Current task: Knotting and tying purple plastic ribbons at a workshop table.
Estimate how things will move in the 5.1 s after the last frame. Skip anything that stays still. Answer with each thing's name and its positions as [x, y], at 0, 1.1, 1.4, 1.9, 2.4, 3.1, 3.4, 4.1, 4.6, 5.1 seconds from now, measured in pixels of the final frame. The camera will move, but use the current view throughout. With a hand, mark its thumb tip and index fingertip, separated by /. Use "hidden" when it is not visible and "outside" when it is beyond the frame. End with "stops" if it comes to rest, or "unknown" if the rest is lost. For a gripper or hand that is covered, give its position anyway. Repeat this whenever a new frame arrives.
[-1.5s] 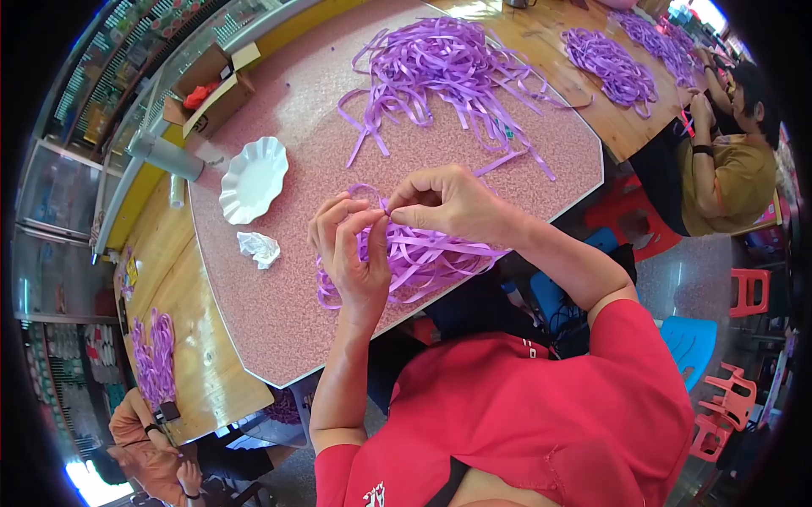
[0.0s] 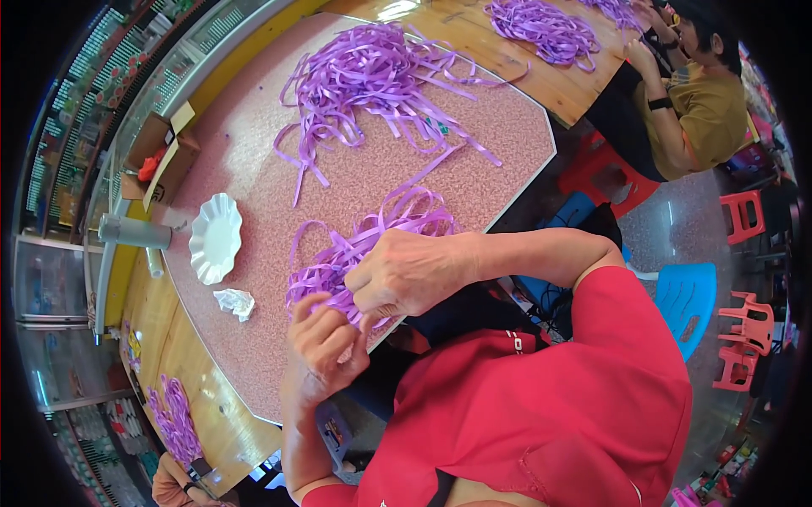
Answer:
purple plastic ribbon: [357, 317] [396, 185] [379, 226] [328, 268] [329, 237] [325, 251] [331, 250] [327, 245] [321, 253] [323, 246]
left hand: [361, 328]/[354, 334] [274, 295]/[279, 294] [301, 282]/[305, 280] [317, 272]/[324, 274] [250, 254]/[228, 248] [311, 244]/[329, 256] [321, 255]/[333, 257] [339, 262]/[335, 260] [302, 254]/[311, 248] [304, 256]/[311, 249]
right hand: [370, 320]/[384, 298] [527, 73]/[518, 81] [437, 115]/[431, 81] [334, 253]/[323, 247] [336, 235]/[334, 230] [338, 248]/[326, 243] [339, 241]/[326, 239] [333, 243]/[338, 252] [333, 249]/[322, 242] [337, 251]/[325, 238]

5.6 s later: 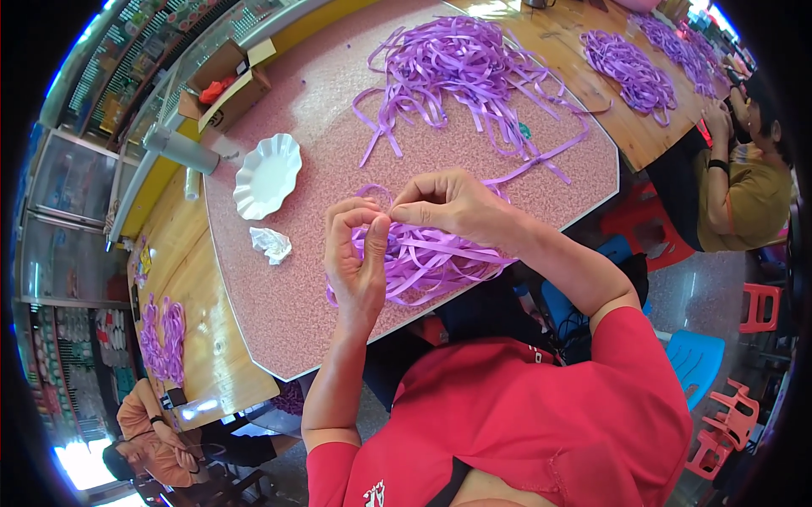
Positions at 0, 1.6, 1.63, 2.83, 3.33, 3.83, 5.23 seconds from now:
left hand: [383, 219]/[380, 219] [387, 231]/[373, 227] [387, 228]/[373, 225] [400, 232]/[394, 227] [377, 225]/[381, 215] [395, 224]/[392, 220] [399, 228]/[390, 223]
right hand: [397, 216]/[395, 220] [406, 207]/[402, 205] [406, 210]/[402, 208] [402, 212]/[400, 219] [406, 228]/[401, 219] [409, 219]/[408, 209] [412, 223]/[403, 215]

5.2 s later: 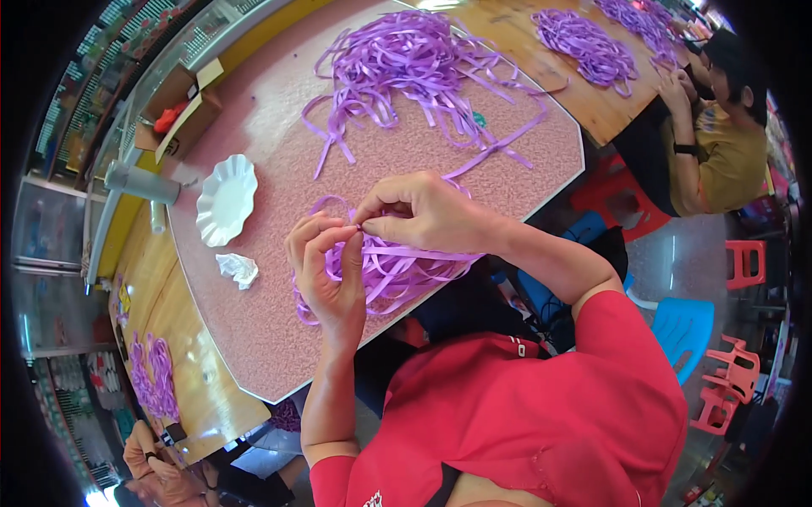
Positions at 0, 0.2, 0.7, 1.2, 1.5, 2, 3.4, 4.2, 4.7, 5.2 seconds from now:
purple plastic ribbon: [357, 222] [367, 214] [368, 216] [385, 214] [377, 245] [358, 239] [419, 216] [455, 172] [415, 205] [341, 233]
left hand: [366, 233]/[355, 229] [372, 228]/[362, 224] [377, 227]/[364, 225] [385, 230]/[373, 216] [368, 259]/[363, 257] [321, 281]/[316, 281] [396, 236]/[393, 221] [227, 307]/[231, 297] [351, 237]/[375, 255] [234, 270]/[255, 288]
right hand: [378, 226]/[369, 218] [383, 222]/[374, 214] [384, 225]/[375, 220] [398, 222]/[398, 213] [395, 251]/[399, 241] [409, 210]/[402, 206] [446, 215]/[440, 204] [483, 147]/[482, 146] [473, 173]/[468, 166] [454, 179]/[443, 178]

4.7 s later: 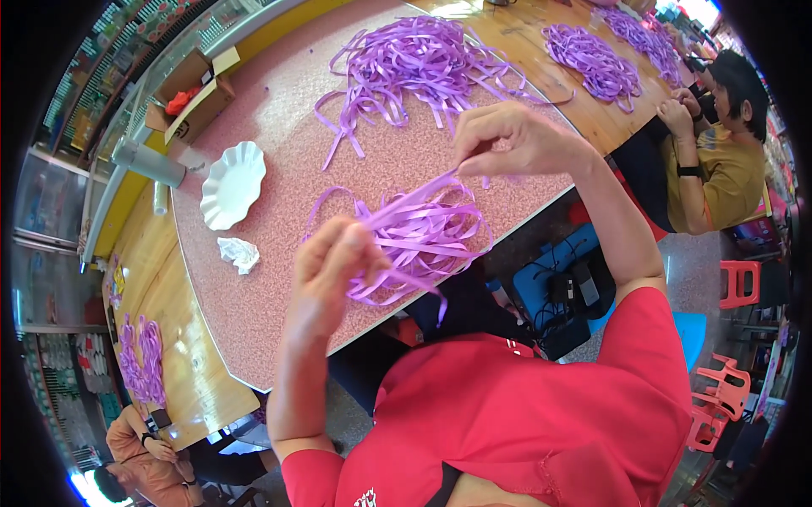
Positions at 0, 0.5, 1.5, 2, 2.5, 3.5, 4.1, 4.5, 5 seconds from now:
purple plastic ribbon: [412, 199] [341, 222] [322, 209] [388, 218] [415, 227] [382, 192] [356, 238] [366, 233] [370, 239]
left hand: [351, 225]/[373, 245] [234, 252]/[253, 272] [187, 265]/[190, 273] [439, 272]/[456, 239] [391, 217]/[429, 182] [229, 254]/[242, 227] [375, 239]/[382, 231] [372, 243]/[365, 231] [367, 253]/[369, 241]
right hand: [469, 172]/[464, 166] [451, 177]/[440, 176] [454, 164]/[448, 172] [433, 225]/[421, 211] [427, 243]/[422, 221] [612, 122]/[601, 101] [370, 243]/[354, 233] [374, 233]/[366, 226] [378, 222]/[363, 219]

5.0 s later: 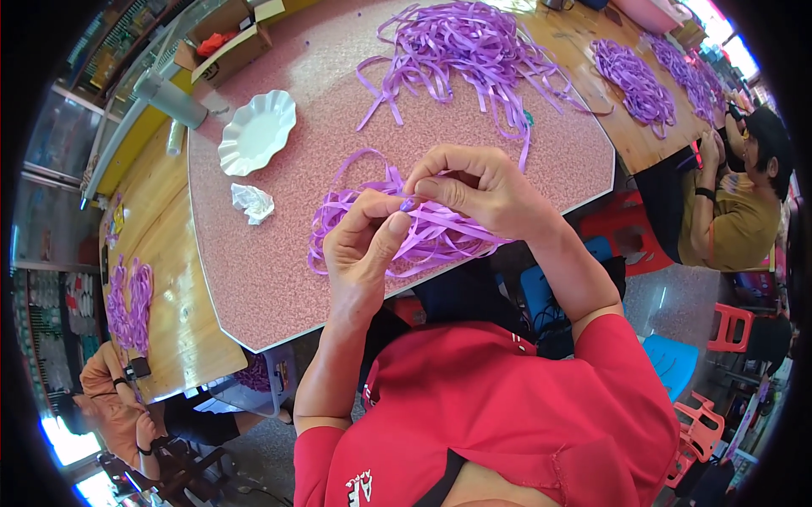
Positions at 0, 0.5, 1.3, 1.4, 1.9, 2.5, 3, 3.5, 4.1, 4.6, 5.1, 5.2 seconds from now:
purple plastic ribbon: [409, 204] [411, 194] [407, 202] [408, 204] [407, 207] [407, 209] [409, 204] [408, 227] [400, 218] [401, 215] [404, 186] hidden
left hand: [403, 218]/[407, 207] [396, 214]/[397, 200] [403, 213]/[402, 202] [405, 216]/[404, 204] [410, 218]/[404, 209] [406, 216]/[403, 211] [417, 217]/[407, 201] [416, 231]/[408, 225] [385, 212]/[402, 241] [373, 207]/[405, 214] [389, 207]/[383, 195] [382, 207]/[375, 187]
right hand: [421, 188]/[404, 182] [431, 193]/[412, 170] [424, 196]/[412, 191] [423, 195]/[411, 194] [426, 207]/[416, 198] [423, 210]/[411, 199] [421, 203]/[414, 194] [421, 224]/[409, 215] [409, 223]/[407, 213] [416, 220]/[401, 203] [450, 174]/[444, 164] [484, 136]/[479, 128]

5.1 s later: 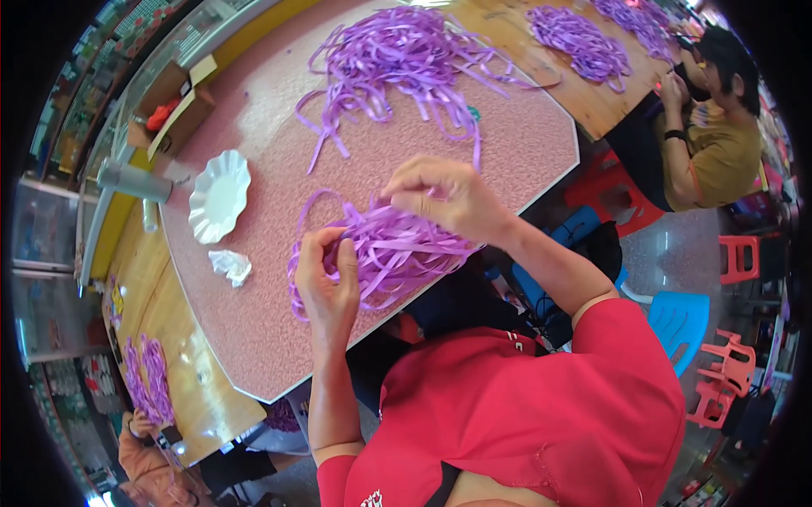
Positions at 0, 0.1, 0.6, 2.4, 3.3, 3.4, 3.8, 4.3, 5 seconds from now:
purple plastic ribbon: hidden hidden [477, 114] [360, 192] [333, 236] [327, 237] [325, 243] [346, 263] [387, 279]
left hand: [353, 244]/[346, 233] [349, 244]/[338, 226] [352, 251]/[341, 229] [251, 211]/[233, 204] [332, 240]/[330, 245] [329, 246]/[325, 250] [309, 241]/[337, 254] [339, 264]/[359, 272] [374, 274]/[391, 283]
right hand: [402, 199]/[395, 190] [431, 148]/[425, 141] [472, 99]/[475, 96] [366, 184]/[369, 182] [336, 243]/[327, 232] [338, 245]/[332, 239] [337, 247]/[329, 240] [360, 269]/[349, 261] [405, 288]/[399, 278]

